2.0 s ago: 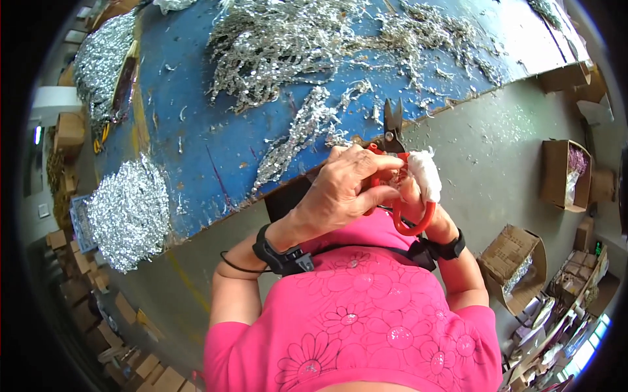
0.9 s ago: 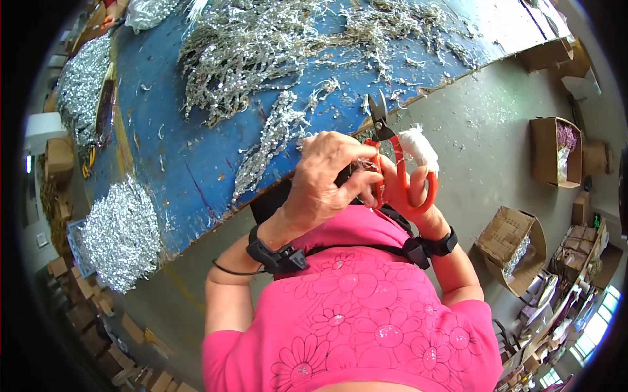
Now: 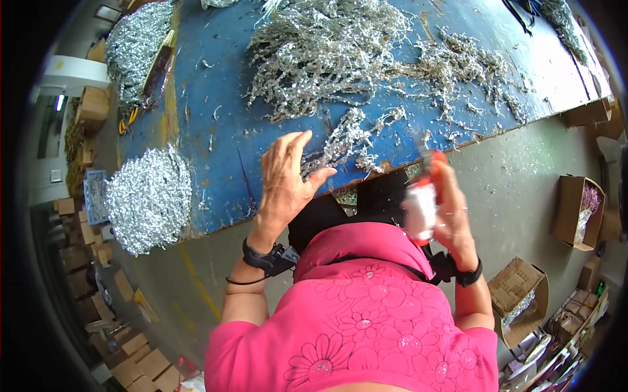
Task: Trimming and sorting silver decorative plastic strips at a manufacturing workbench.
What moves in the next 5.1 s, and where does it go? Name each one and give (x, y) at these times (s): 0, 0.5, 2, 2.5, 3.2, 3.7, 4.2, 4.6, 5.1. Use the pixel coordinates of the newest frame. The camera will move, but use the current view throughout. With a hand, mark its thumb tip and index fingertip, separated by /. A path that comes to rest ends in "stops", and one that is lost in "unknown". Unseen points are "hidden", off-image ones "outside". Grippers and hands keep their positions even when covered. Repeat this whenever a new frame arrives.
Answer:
red-handled scissors: (425, 181) (452, 136) (453, 99) stops
bundle of silver strips: (336, 145) (315, 154) (318, 148) (310, 148) (317, 148) (315, 156) (314, 154) (312, 160) (316, 154)
left hand: (328, 166)/(315, 139) (303, 176)/(298, 150) (321, 150)/(324, 145) (318, 147)/(317, 151) (317, 147)/(314, 156) (319, 149)/(316, 154) (329, 150)/(326, 149) (334, 155)/(328, 148) (338, 159)/(329, 152)
right hand: (418, 195)/(427, 164) (443, 153)/(454, 123) (338, 147)/(344, 137) (353, 137)/(352, 120) (334, 149)/(336, 144) (337, 152)/(337, 146) (348, 145)/(348, 146) (350, 147)/(357, 144) (350, 157)/(355, 150)

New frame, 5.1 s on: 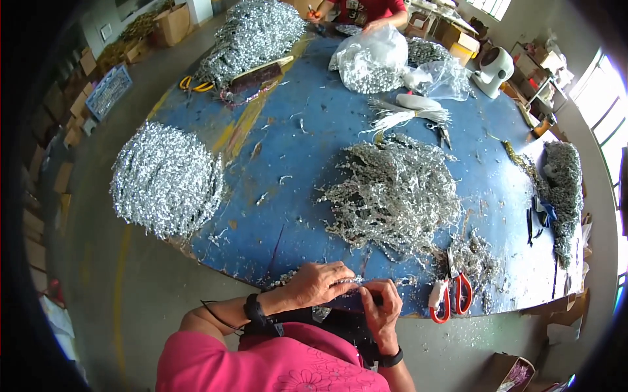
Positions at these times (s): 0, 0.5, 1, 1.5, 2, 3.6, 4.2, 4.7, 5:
red-handled scissors: (452, 286) (452, 286) (452, 286) (452, 286) (452, 286) (465, 303) (367, 320) (361, 317) (382, 312)
bundle of silver strips: (351, 281) (352, 289) (349, 284) (346, 289) (338, 265) (309, 265) (321, 281) (325, 285) (321, 263)
left hand: (353, 287)/(350, 278) (349, 293)/(350, 283) (352, 289)/(349, 281) (351, 291)/(348, 283) (343, 267)/(342, 265) (319, 234)/(324, 247) (332, 256)/(338, 269) (336, 267)/(338, 277) (334, 247)/(333, 240)
right hand: (361, 289)/(368, 287) (359, 296)/(367, 293) (355, 297)/(365, 288) (393, 300)/(396, 296) (349, 277)/(359, 256) (456, 312)/(462, 300) (347, 354)/(361, 315) (343, 344)/(352, 315) (376, 323)/(371, 310)

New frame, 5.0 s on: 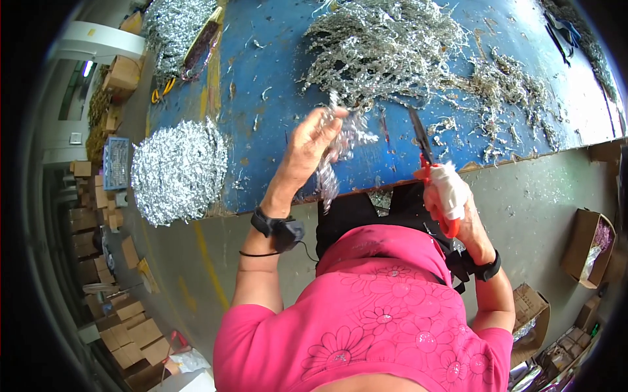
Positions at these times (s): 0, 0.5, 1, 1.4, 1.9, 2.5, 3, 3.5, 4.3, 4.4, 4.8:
red-handled scissors: (433, 174) (443, 180) (424, 194) (404, 201) (400, 198) (500, 136) (477, 112) (499, 119) stops
bundle of silver strips: (339, 147) (330, 158) (330, 152) (328, 151) (328, 148) (321, 150) (224, 171) (138, 209) hidden hidden hidden
left hand: (339, 123)/(340, 118) (340, 140)/(352, 134) (347, 137)/(343, 132) (343, 132)/(341, 131) (349, 146)/(351, 143) (337, 201)/(330, 177) (158, 208)/(173, 181) (107, 194)/(114, 186) (308, 96)/(302, 91) (305, 91)/(300, 87) outside
right hand: (429, 190)/(419, 176) (445, 185)/(427, 183) (420, 215)/(405, 198) (401, 232)/(390, 210) (394, 229)/(386, 207) (497, 151)/(508, 127) (475, 124)/(490, 100) (460, 140)/(464, 130) (440, 142)/(446, 131) stops

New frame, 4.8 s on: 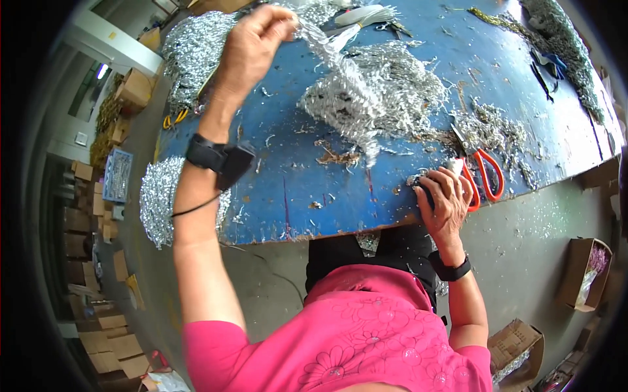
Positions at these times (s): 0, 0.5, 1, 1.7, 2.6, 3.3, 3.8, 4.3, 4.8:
bundle of silver strips: (339, 71) (332, 59) (339, 42) (245, 46) (331, 203) (251, 206) (317, 208) (334, 211) (332, 216)
left hand: (265, 3)/outside outside outside (109, 17)/outside (301, 191)/(310, 168) (217, 198)/(214, 189) (255, 205)/(252, 200) (282, 223)/(280, 219) (287, 222)/(286, 218)
right hand: (420, 189)/(425, 179) (419, 188)/(426, 178) (331, 134)/(322, 101) (402, 114)/(404, 101) (326, 229)/(330, 195) (408, 161)/(410, 141) (370, 224)/(362, 198) (379, 218)/(373, 188) (384, 211)/(376, 198)

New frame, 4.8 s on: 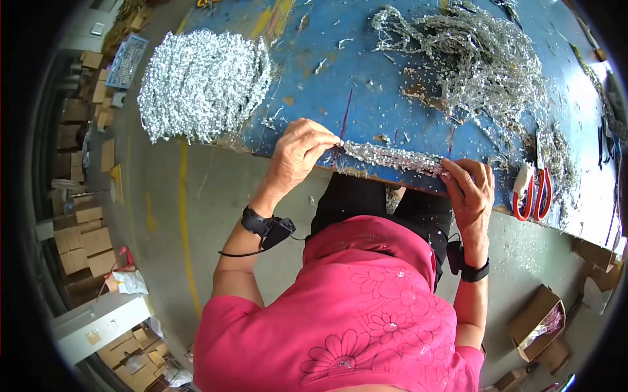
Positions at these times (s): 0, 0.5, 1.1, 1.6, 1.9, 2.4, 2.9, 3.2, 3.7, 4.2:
red-handled scissors: (537, 176) (537, 176) (537, 176) (537, 176) (537, 176) (537, 176) (531, 177) (530, 175) (563, 214) (436, 232)
bundle of silver strips: (394, 159) (393, 160) (395, 159) (399, 161) (390, 160) (393, 158) (419, 162) (401, 160) (400, 160) (396, 157)
left hand: (330, 144)/(334, 140) (321, 142)/(326, 141) (320, 141)/(324, 139) (320, 141)/(323, 137) (326, 142)/(329, 139) (327, 140)/(328, 139) (373, 149)/(382, 143) (434, 177)/(443, 171) (435, 174)/(441, 170) (435, 169)/(445, 167)
right hand: (446, 177)/(448, 160) (452, 179)/(456, 163) (438, 181)/(447, 169) (446, 188)/(460, 173) (442, 182)/(448, 162) (442, 186)/(452, 162) (528, 188)/(546, 177) (521, 186)/(541, 186) (560, 230)/(555, 206) (416, 260)/(436, 223)

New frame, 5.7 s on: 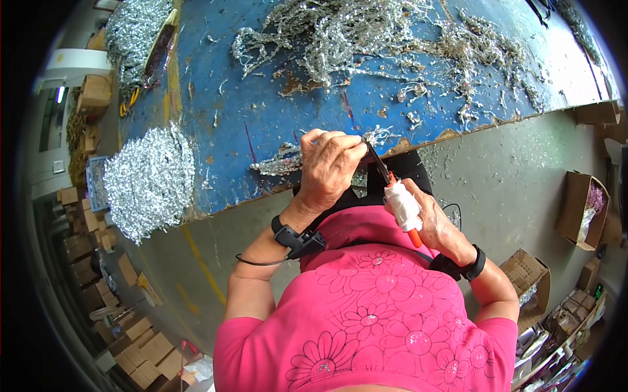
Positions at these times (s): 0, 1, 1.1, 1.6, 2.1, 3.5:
red-handled scissors: (394, 188) (397, 188) (397, 185) (418, 176) (405, 192) (443, 166)
left hand: (358, 154)/(364, 149) (360, 157)/(367, 150) (362, 159)/(369, 152) (366, 161)/(368, 143) (354, 156)/(352, 140) (293, 147)/(280, 113)
right hand: (391, 208)/(397, 196) (392, 212)/(391, 195) (392, 213)/(389, 198) (411, 194)/(403, 189) (400, 222)/(396, 201) (436, 169)/(425, 160)

